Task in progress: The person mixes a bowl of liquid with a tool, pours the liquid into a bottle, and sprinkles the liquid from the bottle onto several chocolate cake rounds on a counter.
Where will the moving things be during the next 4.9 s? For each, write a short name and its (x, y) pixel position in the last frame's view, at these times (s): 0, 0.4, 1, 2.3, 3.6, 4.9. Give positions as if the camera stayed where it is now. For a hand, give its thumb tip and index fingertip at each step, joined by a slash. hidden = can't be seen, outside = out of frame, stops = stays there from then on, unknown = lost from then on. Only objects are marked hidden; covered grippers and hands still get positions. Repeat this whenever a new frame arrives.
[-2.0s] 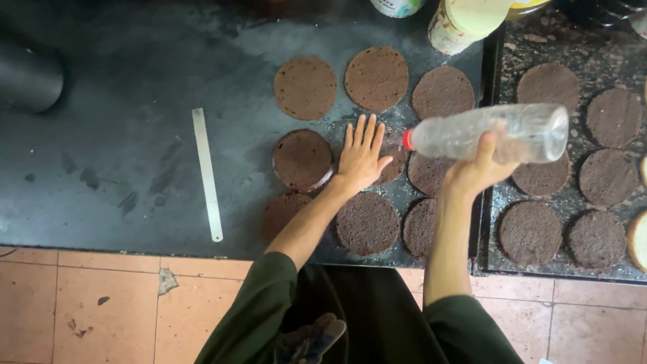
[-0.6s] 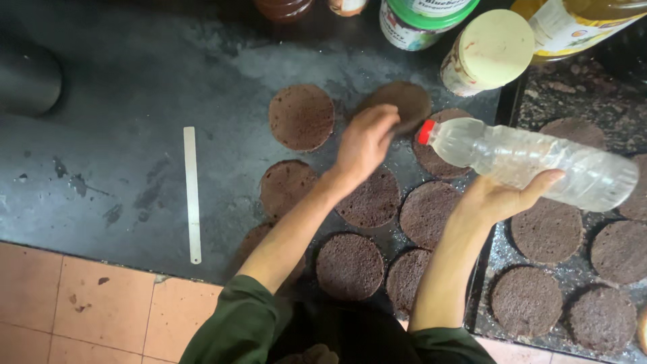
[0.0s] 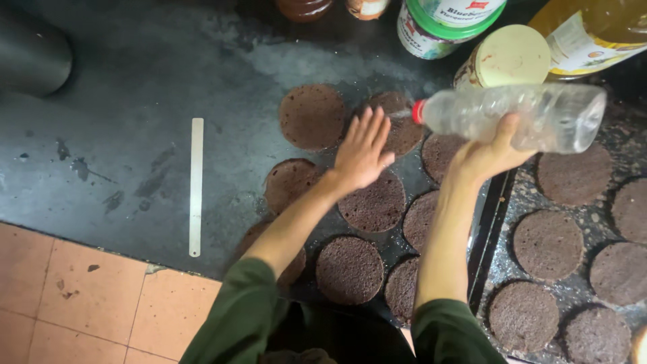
clear plastic bottle with red cap: (511, 116) (495, 132) (478, 184) (341, 292) (317, 282) (355, 188)
chocolate cake round: (271, 253) (271, 253) (271, 253) (271, 253) (270, 237) (278, 250)
left hand: (398, 155)/(390, 115) (413, 187)/(410, 146) (393, 208)/(390, 172) (264, 250)/(255, 220) (262, 230)/(265, 213) (297, 215)/(291, 182)
right hand: (507, 118)/(549, 107) (504, 134)/(534, 119) (514, 201)/(498, 169) (335, 303)/(375, 287) (303, 294)/(354, 268) (347, 196)/(398, 176)

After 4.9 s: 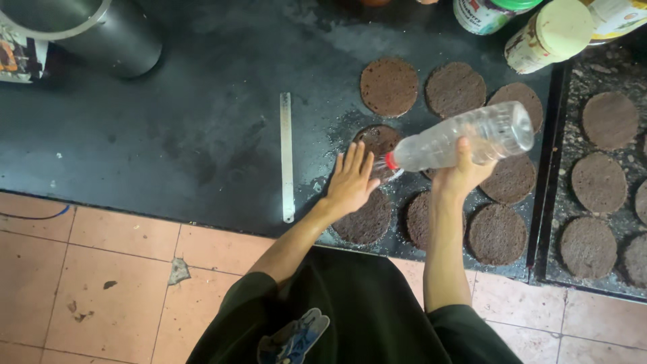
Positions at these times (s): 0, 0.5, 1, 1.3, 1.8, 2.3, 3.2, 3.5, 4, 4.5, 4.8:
clear plastic bottle with red cap: (463, 139) (494, 172) (473, 142) (489, 132) (500, 127) (501, 58) (518, 74) (500, 56) (479, 93) (320, 65) outside
chocolate cake round: (377, 150) (389, 156) (384, 151) stops
left hand: (379, 183)/(371, 153) (387, 150)/(384, 135) (386, 210)/(388, 176) (389, 172)/(381, 137) (392, 172)/(391, 139) (402, 135)/(395, 104) (412, 151)/(409, 118) (403, 127)/(399, 93) (400, 150)/(395, 118) (323, 46)/(311, 23) outside
right hand: (468, 140)/(499, 126) (512, 175)/(518, 162) (482, 147)/(504, 137) (487, 134)/(516, 125) (512, 123)/(524, 118) (500, 58)/(524, 51) (529, 75)/(541, 67) (497, 60)/(518, 49) (490, 87)/(506, 81) (349, 160)/(342, 156) (325, 188)/(325, 185)

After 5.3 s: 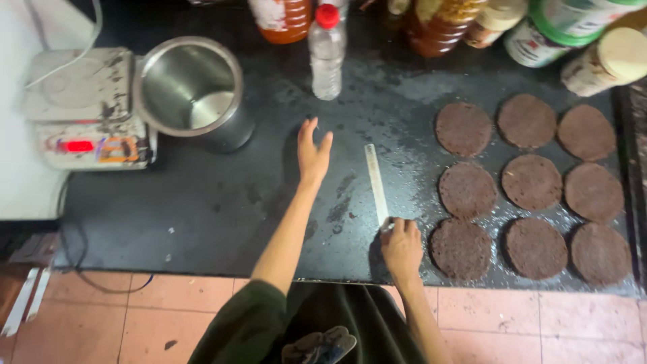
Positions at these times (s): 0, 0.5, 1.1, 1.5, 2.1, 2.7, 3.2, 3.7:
clear plastic bottle with red cap: (327, 55) (327, 55) (327, 55) (326, 52) outside outside hidden hidden
flat metal spatula blade: (379, 202) (377, 203) (363, 165) (382, 154) (404, 175) (414, 230) outside outside
tall steel pot: (195, 94) (201, 91) (200, 4) (213, 13) (213, 13) hidden hidden hidden
left hand: (330, 131)/(315, 115) (224, 120)/(202, 117) (238, 45)/(196, 26) (338, 80)/(314, 59) (361, 84)/(361, 87) (362, 134)/(372, 143) (643, 289)/(636, 275) outside
right hand: (387, 236)/(395, 222) (385, 228)/(389, 225) (371, 201)/(370, 205) (376, 185)/(374, 189) (393, 205)/(389, 208) (442, 263)/(439, 264) (645, 334)/(637, 326) outside

